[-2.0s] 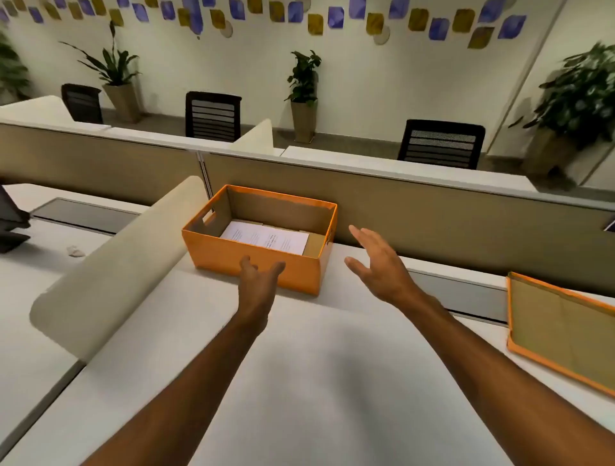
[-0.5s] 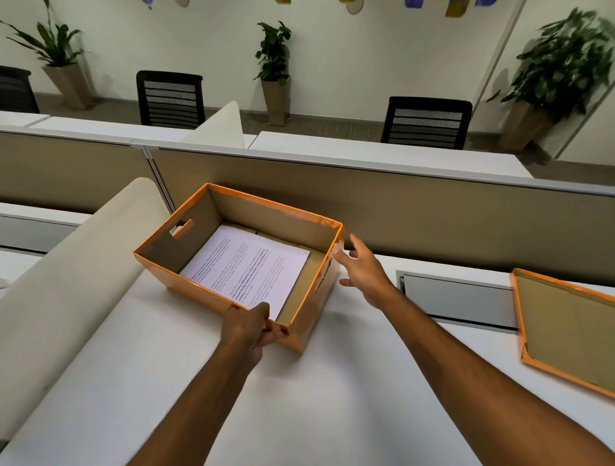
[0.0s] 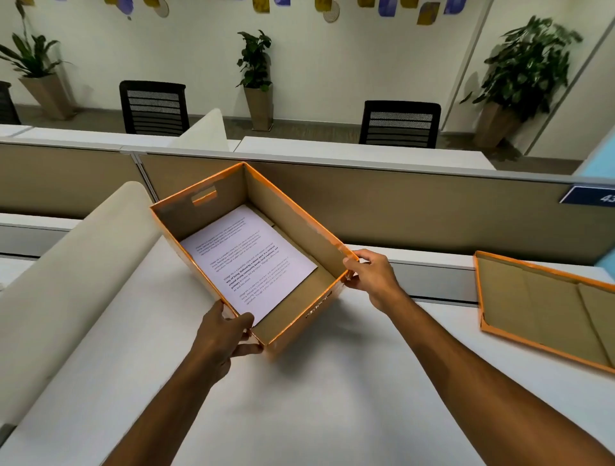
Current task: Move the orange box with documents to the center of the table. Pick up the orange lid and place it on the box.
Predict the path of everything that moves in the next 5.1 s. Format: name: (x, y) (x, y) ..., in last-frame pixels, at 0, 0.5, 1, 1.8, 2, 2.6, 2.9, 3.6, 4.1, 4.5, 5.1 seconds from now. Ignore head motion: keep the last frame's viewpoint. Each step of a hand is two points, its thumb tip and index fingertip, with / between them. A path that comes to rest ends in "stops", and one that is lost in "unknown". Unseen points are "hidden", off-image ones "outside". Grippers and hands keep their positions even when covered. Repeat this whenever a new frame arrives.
orange cardboard box with documents: (253, 259) (319, 284) (403, 366) (433, 455) (431, 457) (427, 452) (389, 431) stops
orange box lid: (550, 309) (550, 309) (550, 309) (550, 309) (550, 309) (550, 309) (550, 309) (550, 309) (550, 309) (539, 313) (532, 315)
left hand: (257, 317)/(243, 297) (290, 366)/(273, 322) outside/(356, 419) outside outside outside outside outside/(608, 431) outside/(598, 376) (614, 382)/(607, 382) outside/(595, 359)
right hand: (345, 259)/(345, 258) (419, 326)/(409, 316) outside/(546, 448) outside outside outside outside outside outside outside outside

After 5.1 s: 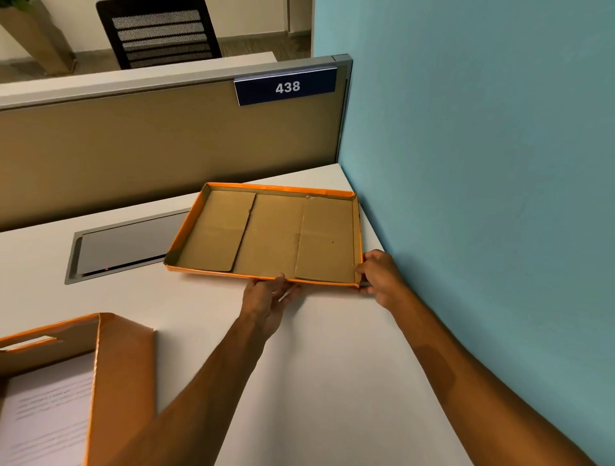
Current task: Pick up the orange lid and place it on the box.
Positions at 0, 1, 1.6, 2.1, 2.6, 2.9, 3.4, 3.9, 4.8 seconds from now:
orange box lid: (269, 235) (191, 259) (11, 360) (115, 346) (121, 398) (31, 449) outside outside outside
left hand: (285, 280)/(283, 271) (133, 325)/(139, 306) outside outside outside outside outside outside outside
right hand: (359, 270)/(355, 262) (285, 367)/(298, 312) outside outside outside outside outside outside outside

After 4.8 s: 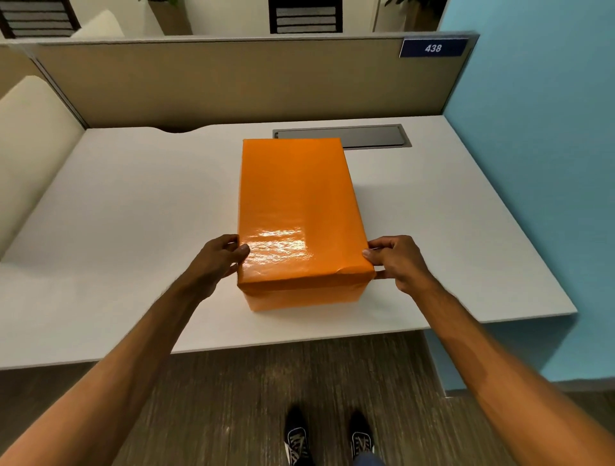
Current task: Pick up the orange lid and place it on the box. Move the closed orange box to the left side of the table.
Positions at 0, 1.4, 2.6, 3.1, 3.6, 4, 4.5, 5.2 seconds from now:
orange cardboard box with documents: (303, 248) (303, 248) (303, 248) (305, 242) (279, 218) (222, 204) (149, 176) (115, 166)
orange box lid: (300, 208) (301, 217) (301, 209) (300, 210) (273, 187) (206, 169) (115, 138) (83, 127)
left hand: (246, 244)/(247, 237) (249, 142)/(249, 158) (249, 202)/(240, 192) (248, 208)/(236, 198) (226, 186)/(216, 174) (154, 165)/(148, 158) (65, 127)/(65, 129) (41, 121)/(38, 121)
right hand: (363, 250)/(366, 242) (334, 139)/(334, 147) (348, 200)/(351, 184) (348, 200)/(354, 194) (316, 183)/(327, 173) (248, 163)/(262, 154) (148, 131)/(170, 128) (111, 120)/(136, 119)

